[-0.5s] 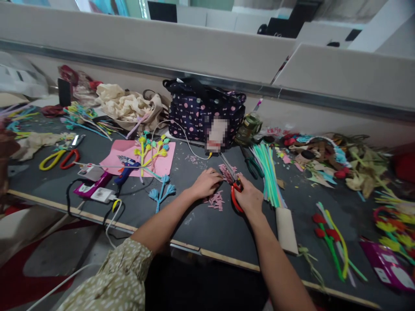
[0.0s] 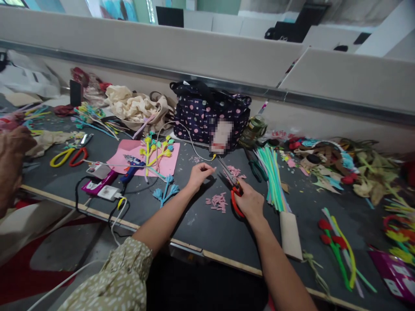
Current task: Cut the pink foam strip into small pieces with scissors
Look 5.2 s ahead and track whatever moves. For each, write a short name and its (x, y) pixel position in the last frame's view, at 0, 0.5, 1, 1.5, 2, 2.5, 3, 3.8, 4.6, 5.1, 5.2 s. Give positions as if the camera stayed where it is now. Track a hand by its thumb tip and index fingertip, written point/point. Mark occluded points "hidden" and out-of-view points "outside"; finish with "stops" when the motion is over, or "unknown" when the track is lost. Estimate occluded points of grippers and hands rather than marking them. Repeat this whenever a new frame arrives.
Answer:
red and yellow handled scissors: (233, 185) (229, 188) (229, 188) (231, 187) (228, 189) stops
small pink foam piece: (213, 169) (207, 164) (208, 167) (208, 167) (207, 167) (208, 168) (209, 169) (209, 169) (209, 168) (207, 166) (207, 164)
left hand: (217, 169)/(212, 171) (209, 164)/(207, 163) (210, 165)/(208, 164) (211, 165)/(209, 166) (210, 165)/(209, 164) (210, 165)/(209, 164) (211, 166)/(209, 165) (211, 166)/(209, 166) (211, 166)/(209, 165) (209, 164)/(206, 162) (209, 164)/(206, 161)
right hand: (236, 190)/(236, 178) (232, 192)/(231, 181) (232, 192)/(232, 181) (233, 191)/(234, 181) (230, 192)/(230, 181) (229, 194)/(228, 183) (228, 194)/(228, 184) (228, 195)/(228, 185) (230, 193)/(230, 184) stops

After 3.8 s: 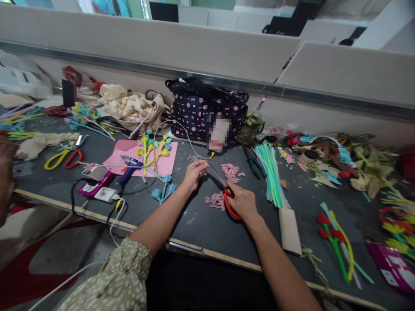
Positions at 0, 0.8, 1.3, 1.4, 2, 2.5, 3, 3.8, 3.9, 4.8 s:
small pink foam piece: (207, 168) (207, 167) (205, 164) (205, 163) (201, 161) (204, 162) (205, 164) stops
left hand: (209, 164)/(208, 164) (209, 164)/(207, 164) (207, 163)/(204, 161) (207, 163)/(204, 160) (203, 160)/(200, 159) (206, 161)/(204, 160) stops

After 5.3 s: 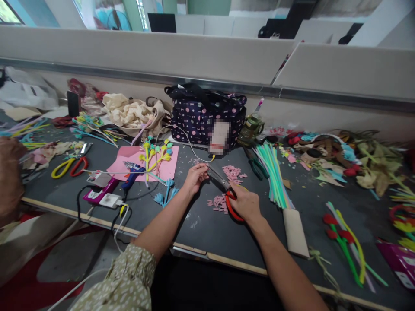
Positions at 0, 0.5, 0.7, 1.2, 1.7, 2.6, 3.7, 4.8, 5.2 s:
red and yellow handled scissors: (227, 190) (227, 190) (227, 190) (228, 191) (228, 190) (233, 187) (234, 185) (229, 188) (229, 189)
small pink foam piece: (207, 169) (207, 169) (207, 169) (207, 169) (207, 165) (207, 168) (211, 178) (206, 166) (205, 168)
left hand: (210, 168)/(207, 166) (210, 168)/(207, 167) (210, 168)/(207, 167) (210, 168)/(207, 166) (209, 166)/(208, 163) (207, 170)/(209, 168) (210, 183)/(212, 183) (209, 165)/(207, 163) (208, 166)/(206, 165)

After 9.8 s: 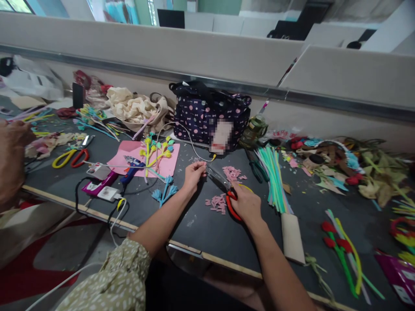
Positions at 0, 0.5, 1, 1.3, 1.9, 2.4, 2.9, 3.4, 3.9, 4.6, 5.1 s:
red and yellow handled scissors: (229, 189) (237, 185) (240, 184) (241, 182) (240, 183) (238, 184) (234, 187) (230, 188) (229, 189) (228, 192) (227, 193)
small pink foam piece: (205, 168) (220, 183) (224, 195) hidden hidden hidden hidden hidden hidden hidden hidden
small pink foam piece: hidden hidden hidden hidden (233, 181) (219, 178) (211, 171) (208, 170) stops
left hand: (209, 166)/(207, 164) (222, 185)/(223, 184) (224, 193)/(228, 196) (227, 190)/(237, 182) (231, 194)/(239, 186) (221, 179)/(222, 178) (211, 171)/(213, 170) (208, 169)/(210, 169) (209, 167)/(208, 167) stops
right hand: (232, 194)/(231, 183) (238, 189)/(239, 180) (241, 188)/(243, 177) (242, 187)/(244, 176) (241, 187)/(243, 177) (240, 188)/(242, 178) (234, 190)/(235, 179) (233, 193)/(232, 181) (231, 194)/(231, 182) (230, 197)/(227, 185) (229, 196)/(226, 186)

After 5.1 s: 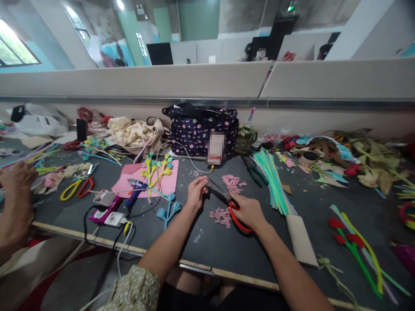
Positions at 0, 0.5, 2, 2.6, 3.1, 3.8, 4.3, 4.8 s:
right hand: (232, 205)/(228, 195) (232, 205)/(228, 195) (234, 203)/(231, 194) (236, 201)/(234, 189) (236, 200)/(234, 188) (232, 203)/(229, 192) stops

